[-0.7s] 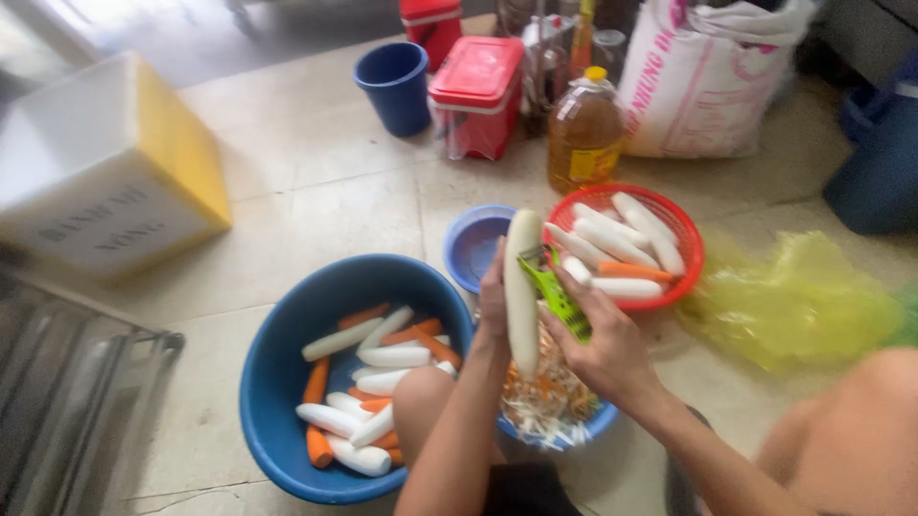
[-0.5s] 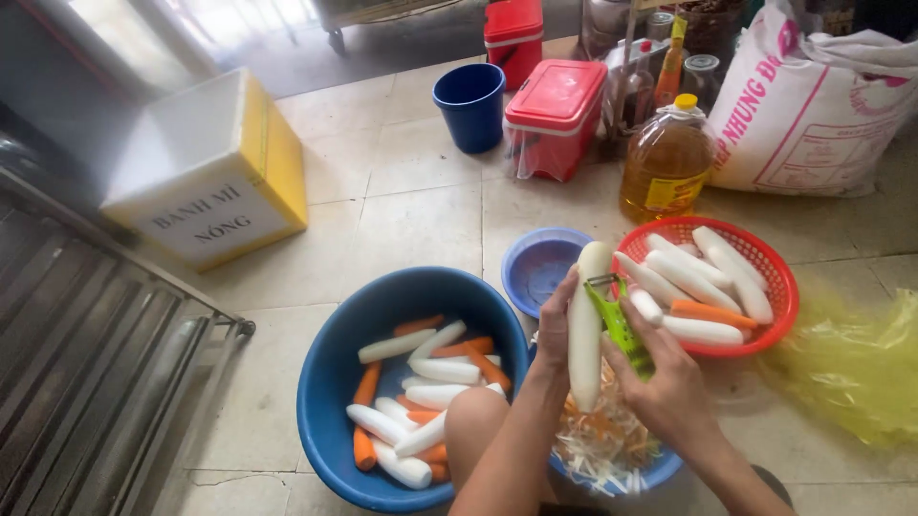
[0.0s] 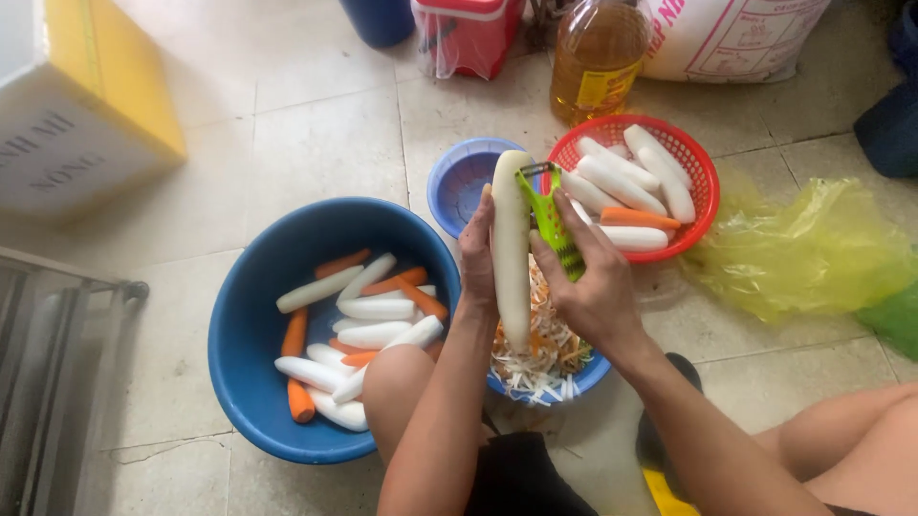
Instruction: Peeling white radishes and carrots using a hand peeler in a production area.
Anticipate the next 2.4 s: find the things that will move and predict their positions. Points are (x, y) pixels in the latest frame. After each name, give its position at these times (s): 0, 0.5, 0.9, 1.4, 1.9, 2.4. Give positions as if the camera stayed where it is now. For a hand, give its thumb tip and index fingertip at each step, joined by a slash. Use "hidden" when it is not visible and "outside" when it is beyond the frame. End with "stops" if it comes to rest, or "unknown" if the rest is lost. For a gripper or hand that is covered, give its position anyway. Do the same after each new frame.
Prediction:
long white radish: (511, 249) (473, 216) (495, 230) (504, 237) (496, 230) (507, 243)
green hand peeler: (549, 218) (537, 331) (541, 239) (531, 220) (549, 248) (539, 227)
left hand: (484, 198)/(515, 185) (438, 177)/(473, 165) (463, 185)/(488, 165) (480, 187)/(486, 158) (461, 180)/(495, 168) (482, 188)/(502, 170)
right hand: (534, 245)/(559, 188) (532, 351)/(538, 289) (531, 269)/(548, 209) (523, 266)/(536, 202) (540, 282)/(554, 220) (529, 266)/(546, 201)

